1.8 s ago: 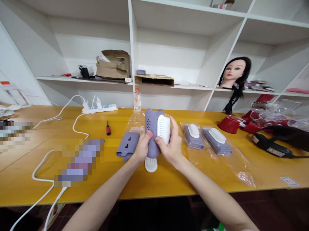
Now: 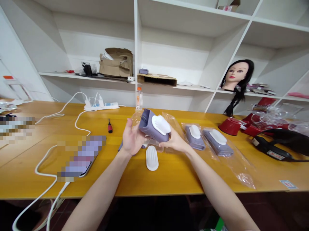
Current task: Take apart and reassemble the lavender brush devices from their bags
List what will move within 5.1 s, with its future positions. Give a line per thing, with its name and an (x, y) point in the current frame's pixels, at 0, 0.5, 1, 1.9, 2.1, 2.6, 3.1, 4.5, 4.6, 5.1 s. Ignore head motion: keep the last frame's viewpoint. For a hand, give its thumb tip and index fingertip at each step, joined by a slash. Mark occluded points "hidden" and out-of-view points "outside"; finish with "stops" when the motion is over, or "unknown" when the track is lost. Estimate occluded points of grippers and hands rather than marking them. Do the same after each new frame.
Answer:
lavender brush device with white brush pad: (154, 126) (158, 132) (161, 132) (158, 132) (158, 133) (158, 134) (157, 135) (156, 132) (157, 133) (157, 136)
left hand: (134, 118)/(151, 120) (155, 127)/(156, 123) (160, 129)/(160, 124) (153, 134)/(153, 124) (154, 135)/(155, 124) (155, 135)/(156, 124) (153, 135)/(155, 125) (148, 131)/(152, 123) (150, 133)/(153, 123) (155, 137)/(158, 125)
right hand: (158, 145)/(159, 124) (164, 147)/(159, 129) (166, 147)/(159, 130) (166, 145)/(161, 124) (163, 148)/(160, 123) (161, 144)/(159, 125) (161, 145)/(158, 123) (166, 140)/(163, 121) (165, 140)/(161, 122) (162, 143)/(160, 123)

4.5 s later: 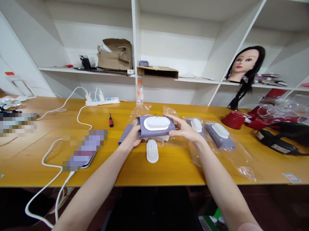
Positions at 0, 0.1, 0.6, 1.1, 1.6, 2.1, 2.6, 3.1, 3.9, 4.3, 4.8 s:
lavender brush device with white brush pad: (156, 126) (158, 127) (158, 129) (158, 131) (159, 129) (159, 128) (159, 129) (160, 129) (158, 127) (161, 120) (162, 118)
left hand: (148, 125)/(152, 116) (150, 126)/(153, 117) (155, 130)/(158, 119) (157, 131)/(157, 119) (155, 130)/(157, 118) (151, 127)/(154, 118) (151, 126)/(155, 117) (151, 125)/(155, 117) (149, 125)/(153, 121) (141, 117)/(153, 118) (155, 124)/(151, 112)
right hand: (167, 133)/(163, 115) (165, 134)/(162, 116) (162, 136)/(160, 116) (165, 136)/(161, 118) (166, 140)/(161, 117) (168, 144)/(163, 115) (167, 145)/(164, 116) (167, 145)/(165, 117) (166, 143)/(164, 116) (171, 131)/(165, 119) (174, 117)/(161, 133)

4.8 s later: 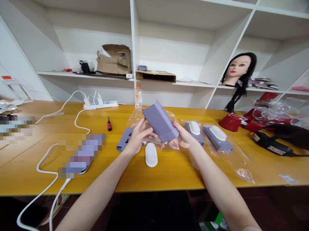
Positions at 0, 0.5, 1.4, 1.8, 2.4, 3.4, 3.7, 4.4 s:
lavender brush device with white brush pad: (161, 121) (161, 121) (144, 127) (141, 124) (132, 125) (156, 118) (149, 119) (128, 117)
left hand: (153, 128)/(150, 116) (155, 130)/(149, 114) (142, 129)/(147, 117) (137, 124)/(142, 113) (119, 114)/(137, 111) (130, 115)/(132, 118) (151, 124)/(150, 121) (119, 119)/(119, 119)
right hand: (172, 120)/(160, 136) (174, 119)/(157, 137) (149, 146)/(157, 125) (148, 145)/(154, 126) (165, 124)/(164, 123) (167, 122)/(163, 126) (156, 126)/(155, 129) (169, 120)/(165, 123)

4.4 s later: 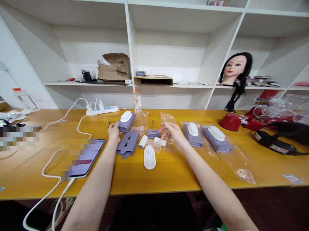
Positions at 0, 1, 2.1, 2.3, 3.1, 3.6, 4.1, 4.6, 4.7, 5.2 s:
lavender brush device with white brush pad: (193, 134) (193, 134) (191, 133) (191, 132) (198, 125) (165, 138) (242, 126) (224, 133) (219, 133) (179, 130)
clear plastic bag: (195, 140) (195, 140) (193, 140) (192, 138) (198, 130) (167, 142) (170, 126) (198, 137) (199, 137) (187, 132)
clear plastic cap: hidden hidden hidden hidden hidden (150, 123) (222, 107) (210, 116) (206, 116) (165, 116)
right hand: (165, 122)/(162, 125) (203, 162)/(199, 161) (189, 143)/(200, 134) (188, 140)/(199, 131) (198, 133)/(208, 128) (171, 155)/(178, 134) (238, 147)/(258, 133) (226, 151)/(240, 138) (221, 150)/(235, 137) (186, 146)/(192, 128)

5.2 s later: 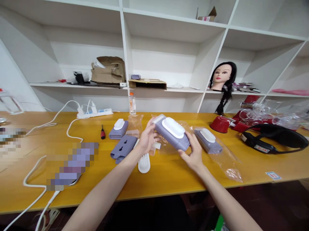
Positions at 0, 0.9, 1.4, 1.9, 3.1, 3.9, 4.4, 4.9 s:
lavender brush device with white brush pad: (172, 132) (148, 137) (150, 139) (168, 120) (159, 132) (146, 133) (146, 170) (145, 170)
clear plastic cap: (158, 119) (127, 124) (128, 130) hidden (156, 155) stops
small white roller: (159, 119) (133, 124) (145, 115) (156, 107) (144, 125) (131, 120) (163, 148) (163, 148)
left hand: (155, 123)/(159, 119) (130, 125)/(132, 128) (134, 126)/(133, 135) unknown
right hand: (179, 148)/(184, 130) (158, 143)/(156, 138) (161, 144)/(157, 138) (178, 128)/(174, 124) (170, 138)/(166, 132) (158, 143)/(154, 142) (157, 143)/(155, 145) (158, 142)/(157, 144)

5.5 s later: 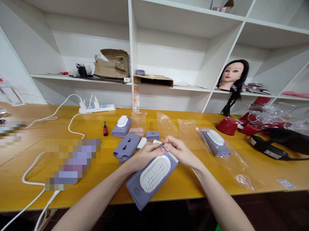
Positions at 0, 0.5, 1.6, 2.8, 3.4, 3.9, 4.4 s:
lavender brush device with white brush pad: (152, 175) (148, 161) (149, 141) (149, 142) (149, 146) (147, 146) (145, 149)
small white roller: (172, 155) (180, 136) (176, 149) stops
left hand: (165, 149)/(164, 157) (152, 133)/(153, 144) (137, 126)/(138, 129) (140, 126)/(143, 125) (138, 128)/(141, 121) (133, 123)/(139, 118) (131, 125)/(135, 120)
right hand: (165, 144)/(166, 149) (179, 127)/(179, 134) (147, 160)/(157, 130) (151, 155)/(156, 128) (149, 159)/(154, 131) (143, 134)/(147, 126) (139, 131)/(142, 133)

